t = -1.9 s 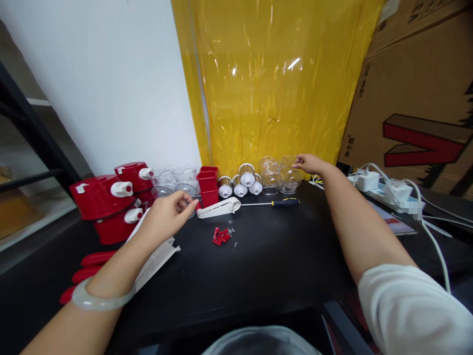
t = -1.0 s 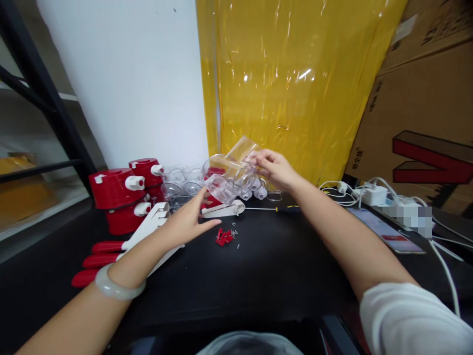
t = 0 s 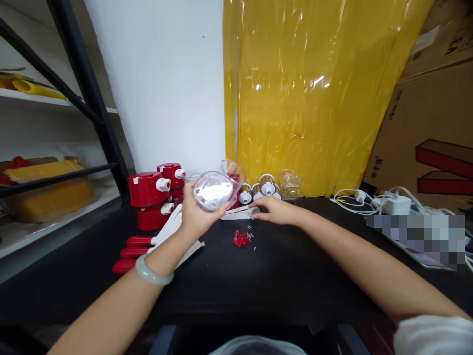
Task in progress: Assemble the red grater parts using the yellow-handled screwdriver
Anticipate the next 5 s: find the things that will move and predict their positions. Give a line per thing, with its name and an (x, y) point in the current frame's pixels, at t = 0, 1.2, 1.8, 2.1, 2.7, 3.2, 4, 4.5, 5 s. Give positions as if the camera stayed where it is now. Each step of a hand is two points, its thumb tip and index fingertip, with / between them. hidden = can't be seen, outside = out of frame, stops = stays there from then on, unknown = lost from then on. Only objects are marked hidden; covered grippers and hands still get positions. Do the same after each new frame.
clear plastic grater housing: (219, 187) (231, 202) (233, 208) (234, 210) (238, 215) (238, 216) (237, 211) stops
yellow and black screwdriver: hidden (308, 200) (299, 202) (298, 202) (297, 200) (296, 201) (293, 197) stops
left hand: (226, 205)/(207, 184) (239, 215)/(229, 189) (238, 220)/(239, 195) (239, 223)/(236, 197) (240, 226)/(240, 200) (242, 227)/(244, 202) (242, 224)/(250, 215) stops
right hand: (253, 219)/(248, 210) (316, 202)/(316, 200) (306, 199)/(308, 200) (305, 199)/(307, 200) (307, 197)/(309, 192) (320, 182)/(309, 194) (313, 193)/(314, 186) (315, 186)/(314, 197) (313, 190)/(311, 197)

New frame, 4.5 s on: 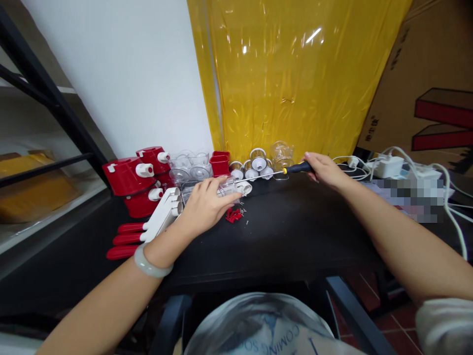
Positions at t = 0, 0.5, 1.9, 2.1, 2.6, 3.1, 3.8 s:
clear plastic grater housing: (225, 189) (223, 187) (225, 189) (227, 190) (224, 186) (209, 184) (212, 183)
yellow and black screwdriver: (283, 171) (281, 171) (283, 168) (285, 167) (292, 161) (296, 174) (288, 186)
left hand: (230, 203)/(240, 195) (228, 200)/(237, 193) (231, 202)/(241, 193) (232, 204)/(242, 194) (231, 199)/(239, 187) (218, 185)/(205, 172) (211, 181)/(203, 163)
right hand: (303, 154)/(303, 167) (301, 159)/(300, 168) (303, 157)/(306, 153) (305, 157)/(309, 150) (316, 145)/(310, 150) (315, 158)/(315, 162) (301, 176)/(302, 177)

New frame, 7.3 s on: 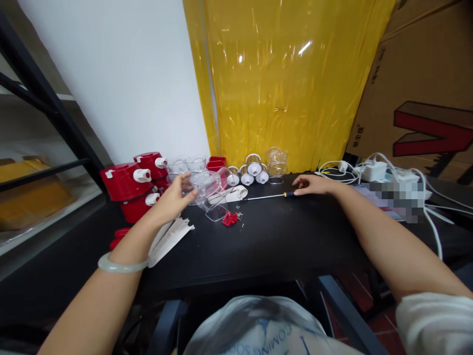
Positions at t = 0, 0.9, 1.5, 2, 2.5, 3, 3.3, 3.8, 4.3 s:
clear plastic grater housing: (209, 188) (206, 183) (211, 194) (213, 192) (200, 177) (200, 179) (200, 178) (196, 175) (195, 175)
yellow and black screwdriver: (284, 194) (288, 174) (280, 173) (280, 172) (285, 180) (283, 191) (258, 197) stops
flat white crank cover strip: hidden (228, 204) (228, 204) (228, 204) (228, 204) (228, 204) (228, 204) (224, 202) (221, 188)
left hand: (200, 188)/(191, 174) (209, 196)/(201, 173) (213, 205)/(209, 178) (214, 204)/(210, 178) (200, 187)/(185, 167) (201, 188)/(186, 168) (200, 187)/(185, 167) (195, 185)/(179, 165) (193, 183)/(176, 164)
right hand: (293, 193)/(293, 187) (298, 169)/(304, 174) (291, 166)/(296, 170) (291, 165)/(297, 169) (292, 173)/(299, 177) (294, 193)/(293, 188) (267, 194)/(264, 190) (239, 197)/(239, 198) (233, 182)/(232, 181)

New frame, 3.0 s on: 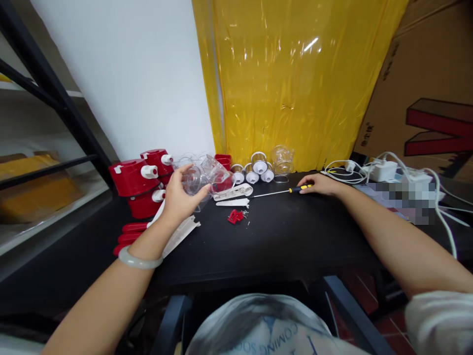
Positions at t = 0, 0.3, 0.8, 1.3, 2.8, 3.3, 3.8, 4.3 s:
clear plastic grater housing: (206, 177) (206, 176) (202, 173) (200, 173) (212, 186) (213, 189) (218, 192) (219, 192)
yellow and black screwdriver: (289, 190) (264, 196) (264, 196) (264, 196) (288, 191) (290, 179) (284, 169) (282, 169)
flat white crank cover strip: (233, 203) (233, 203) (230, 200) (227, 186) hidden hidden hidden hidden
left hand: (208, 185)/(193, 166) (207, 184)/(192, 165) (202, 182)/(186, 162) (200, 181)/(184, 161) (214, 194)/(205, 171) (215, 197)/(210, 172) (220, 201)/(215, 175) (219, 203)/(216, 176)
right hand: (300, 192)/(299, 187) (273, 193)/(270, 189) (244, 195)/(244, 197) (238, 180)/(237, 180) (304, 195)/(302, 189) (305, 175)/(305, 172) (300, 168)/(301, 165) (299, 169)/(299, 166)

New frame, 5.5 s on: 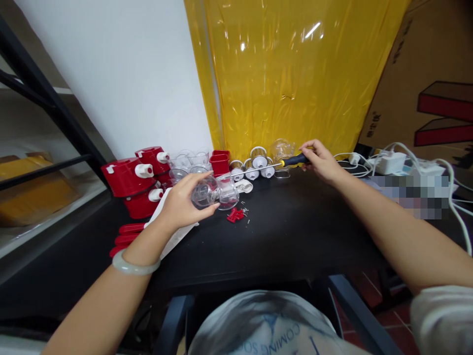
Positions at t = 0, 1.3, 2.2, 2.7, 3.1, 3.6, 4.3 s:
clear plastic grater housing: (215, 191) (218, 191) (225, 186) stops
left hand: (216, 203)/(214, 174) (217, 202)/(216, 172) (222, 203)/(243, 193) (220, 204)/(236, 196) stops
right hand: (299, 149)/(302, 150) (306, 143)/(304, 150) (307, 141)/(309, 146) (306, 142)/(308, 147) (307, 142)/(309, 146) (310, 147)/(307, 145) (308, 143)/(305, 148)

